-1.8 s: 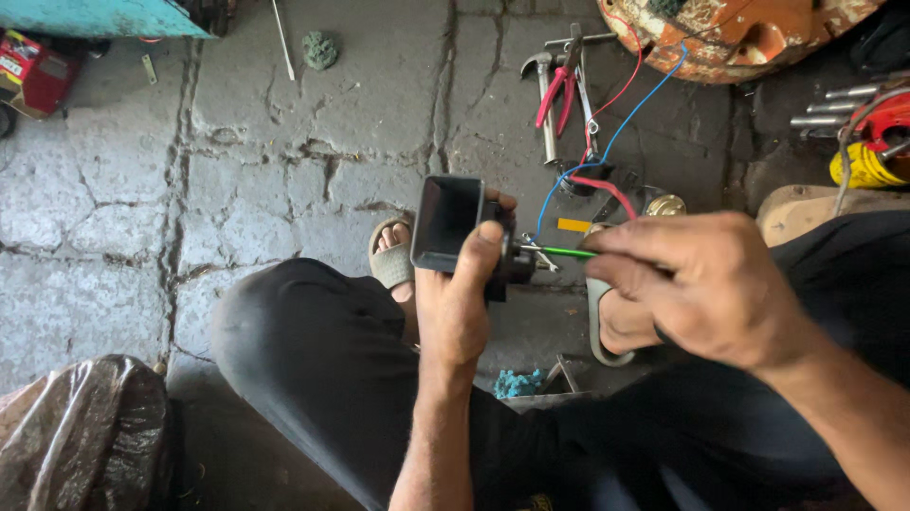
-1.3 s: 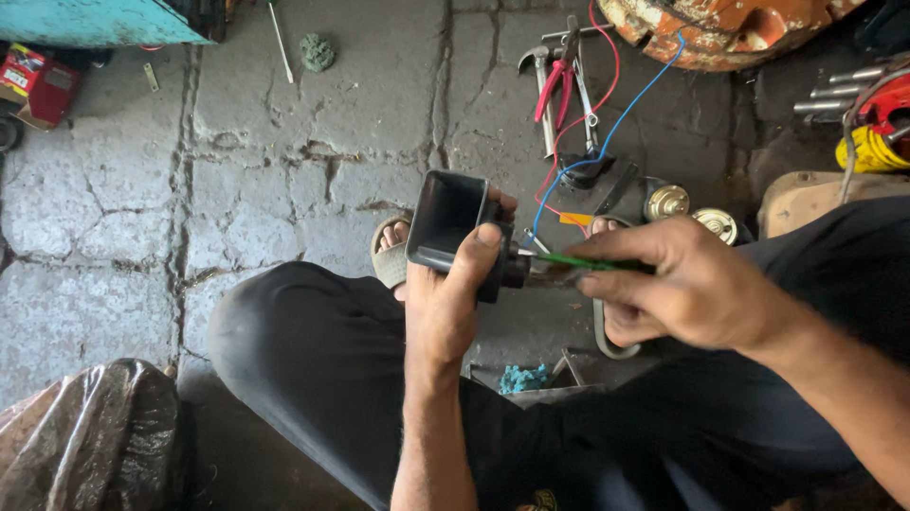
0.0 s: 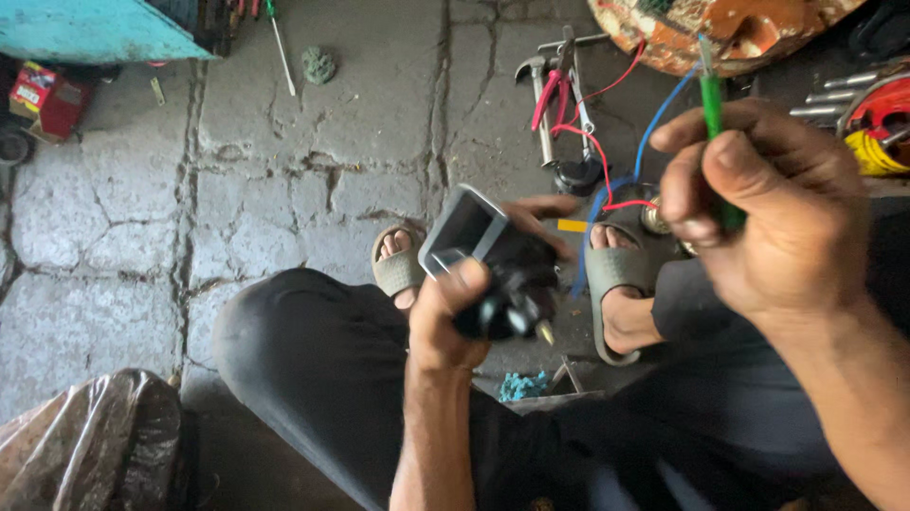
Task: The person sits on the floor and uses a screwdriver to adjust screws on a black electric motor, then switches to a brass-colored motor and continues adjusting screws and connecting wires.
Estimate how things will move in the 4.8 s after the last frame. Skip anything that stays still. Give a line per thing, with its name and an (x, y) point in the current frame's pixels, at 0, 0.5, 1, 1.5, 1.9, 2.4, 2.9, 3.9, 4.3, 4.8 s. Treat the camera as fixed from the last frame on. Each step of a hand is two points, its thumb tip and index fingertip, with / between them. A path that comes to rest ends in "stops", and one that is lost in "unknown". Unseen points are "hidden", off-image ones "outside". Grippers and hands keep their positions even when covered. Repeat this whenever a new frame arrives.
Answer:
black horn-shaped motor: (492, 267) (549, 264) (549, 271) (611, 312) (535, 267) (478, 246) (469, 248) stops
small green screwdriver: (714, 121) (694, 90) (721, 172) (656, 183) (751, 225) (648, 359) (624, 353) (623, 360) (616, 362) (615, 362)
red wire: (569, 129) (600, 154) (561, 140) (571, 151) (562, 147) (543, 165) stops
left hand: (473, 278)/(541, 231) (551, 287)/(593, 229) (572, 303)/(597, 217) (610, 364)/(620, 273) (544, 289)/(576, 214) (421, 219)/(484, 190) stops
right hand: (735, 150)/(683, 150) (687, 126)/(653, 107) (641, 168)/(630, 163) (594, 200)/(579, 191) (654, 182)/(644, 154) (576, 302)/(567, 272) (581, 285)/(551, 269) (589, 285)/(555, 262) (579, 293)/(550, 269) (582, 285)/(550, 265)

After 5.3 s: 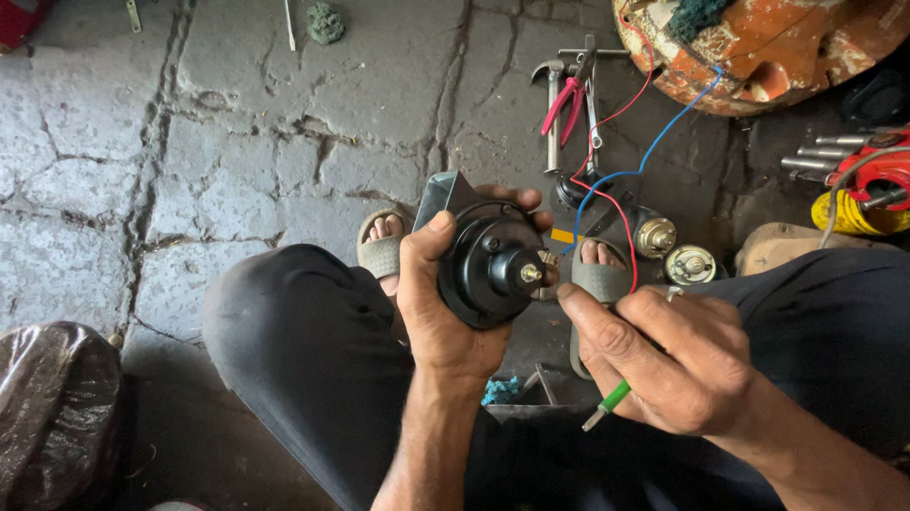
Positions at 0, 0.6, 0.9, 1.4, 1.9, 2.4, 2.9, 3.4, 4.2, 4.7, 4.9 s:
black horn-shaped motor: (485, 253) (484, 253) (485, 253) (475, 248) (479, 250) (485, 250) (484, 250) (473, 250) (470, 252) stops
small green screwdriver: (617, 393) (609, 392) (612, 399) (666, 266) (654, 284) (622, 281) (604, 285) (585, 284) (594, 298) (591, 291) (580, 292)
red wire: (579, 179) (579, 178) (580, 178) (545, 154) stops
left hand: (435, 222)/(503, 193) (435, 222)/(500, 195) (438, 222)/(500, 192) (458, 229)/(488, 192) (471, 234)/(501, 196) (498, 240)/(523, 208) (492, 241)/(516, 207) (488, 244)/(507, 211) (500, 253)/(504, 223) (491, 254)/(499, 223) (495, 247)/(497, 219)
right hand: (593, 307)/(567, 288) (596, 311)/(564, 287) (590, 321)/(564, 300) (648, 295)/(620, 219) (657, 301)/(653, 271) (640, 289)/(630, 268) (630, 291)/(614, 284) (634, 304)/(609, 281) (587, 309)/(571, 300) (602, 308)/(580, 295) (593, 312)/(564, 302)

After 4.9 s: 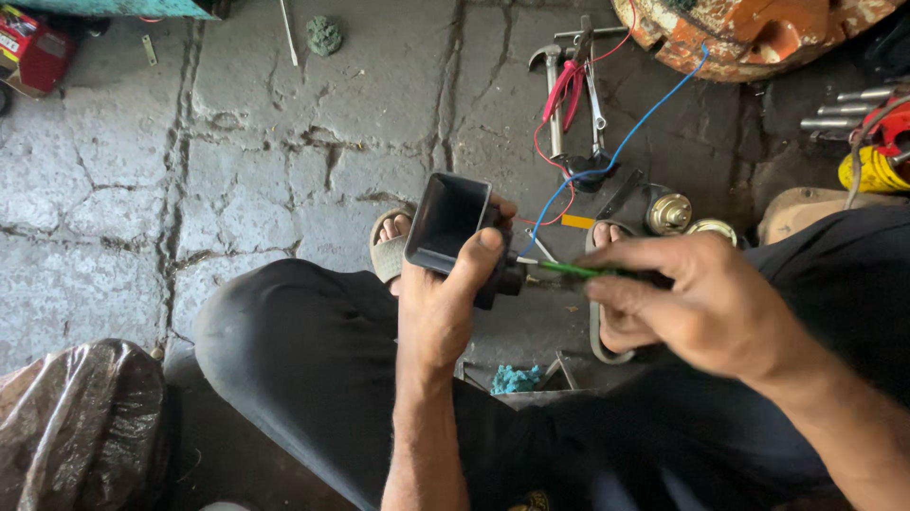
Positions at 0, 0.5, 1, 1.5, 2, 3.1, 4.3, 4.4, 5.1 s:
black horn-shaped motor: (464, 241) (463, 241) (461, 241) (475, 245) (346, 278) (391, 278) (419, 270) stops
small green screwdriver: (586, 271) (581, 270) (573, 280) (572, 267) (534, 277) (518, 223) (591, 342) stops
red wire: (536, 138) (536, 138) (536, 138) (536, 138) (536, 138) (472, 136) (431, 177) stops
left hand: (493, 232)/(495, 205) (491, 235)/(492, 203) (485, 236)/(492, 206) (501, 243)/(507, 215) (298, 270)/(341, 224) (338, 272)/(378, 230) (374, 261)/(411, 213) stops
right hand: (599, 291)/(570, 283) (592, 277)/(575, 294) (595, 290)/(573, 317) (592, 288)/(581, 311) (502, 261)/(500, 253) (488, 221)/(488, 216) (553, 291)/(544, 270) stops

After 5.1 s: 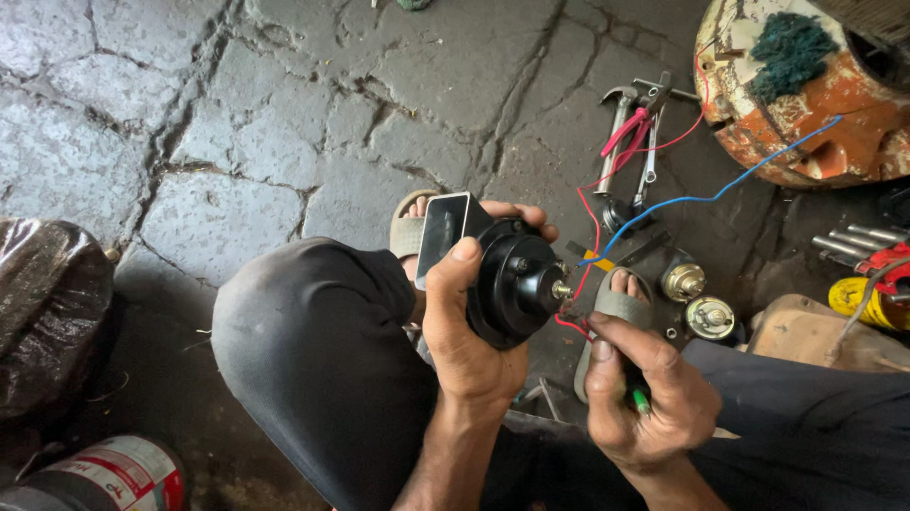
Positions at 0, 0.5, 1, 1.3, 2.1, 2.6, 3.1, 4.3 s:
black horn-shaped motor: (496, 273) (497, 272) (502, 274) (512, 270) (521, 277) (519, 279) (529, 283) (544, 296)
small green screwdriver: (640, 399) (636, 397) (667, 398) (668, 396) (663, 365) (635, 321) (682, 336) (649, 327)
red wire: (580, 189) (576, 182) (573, 184) (579, 183) (600, 171) stops
left hand: (461, 247)/(508, 212) (464, 249)/(511, 211) (468, 246)/(517, 208) (466, 239)/(521, 203) (510, 260)/(542, 216) (527, 260)/(560, 231) (537, 268)/(574, 241) (546, 275)/(588, 254)
right hand: (606, 334)/(606, 312) (604, 341)/(605, 321) (623, 340)/(617, 324) (617, 351)/(609, 333) (679, 392)/(657, 318) (666, 357)/(670, 350) (649, 321)/(668, 295) (628, 358)/(632, 318)

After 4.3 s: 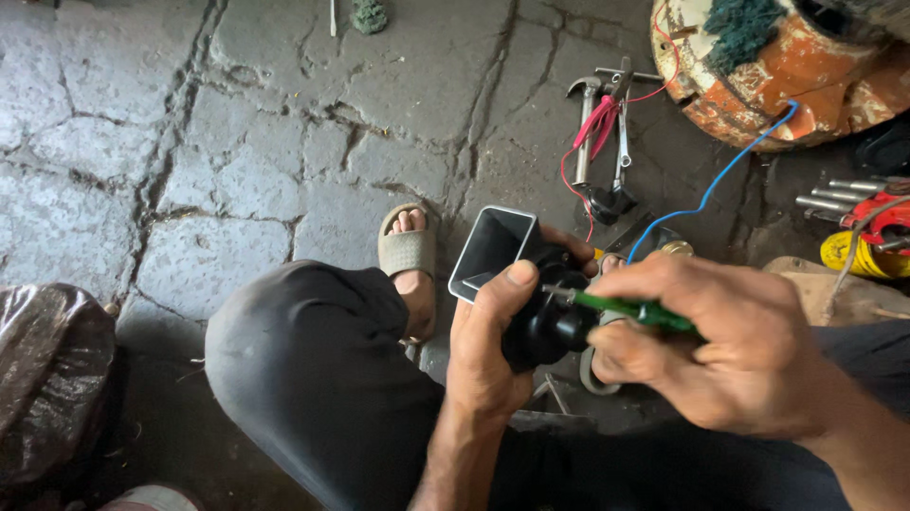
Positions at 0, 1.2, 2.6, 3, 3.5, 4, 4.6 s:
black horn-shaped motor: (523, 291) (531, 301) (521, 281) (528, 282) (535, 281) (537, 303) (528, 229)
small green screwdriver: (626, 307) (618, 316) (622, 320) (624, 320) (625, 306) (642, 343) (693, 358)
blue wire: (701, 206) (701, 206) (701, 206) (701, 206) (701, 206) (748, 237) outside
left hand: (521, 270)/(561, 245) (503, 270)/(564, 243) (555, 277)/(558, 245) (567, 278)/(565, 253) (564, 277)/(567, 254) (493, 275)/(554, 257) (477, 193)/(508, 198)
right hand: (611, 340)/(608, 300) (631, 331)/(636, 295) (642, 326)/(629, 321) (668, 343)/(638, 309) (685, 334)/(662, 300) (627, 359)/(622, 331) (698, 381)/(700, 358)

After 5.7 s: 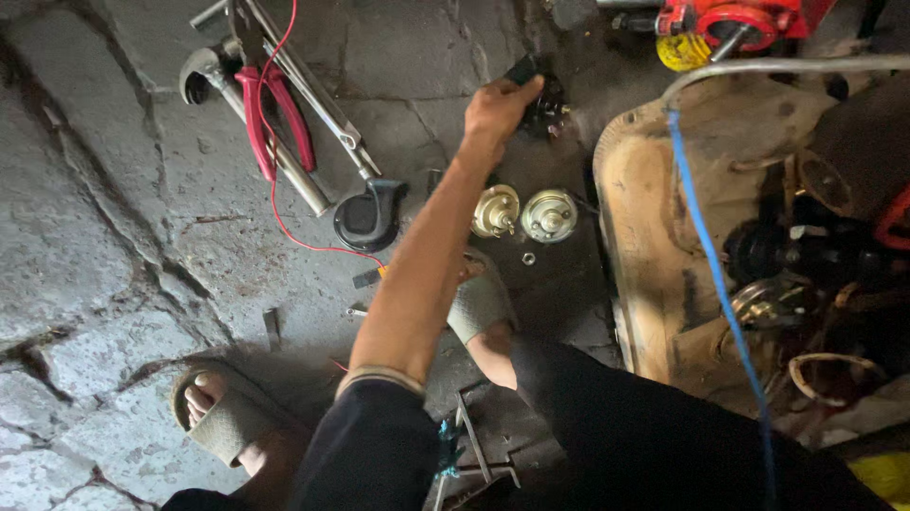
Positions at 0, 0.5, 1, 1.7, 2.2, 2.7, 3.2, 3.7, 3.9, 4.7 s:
brass-colored round motor: (496, 212) (500, 209) (470, 217) outside outside outside outside outside outside outside
blue wire: (719, 291) (703, 307) (721, 309) outside outside outside outside outside outside outside
left hand: (559, 65)/(533, 86) (507, 228)/(533, 203) (511, 245)/(459, 165) outside outside outside outside outside outside outside
right hand: (533, 308)/(528, 292) (546, 343)/(537, 328) (561, 457)/(540, 439) outside outside outside outside outside outside outside

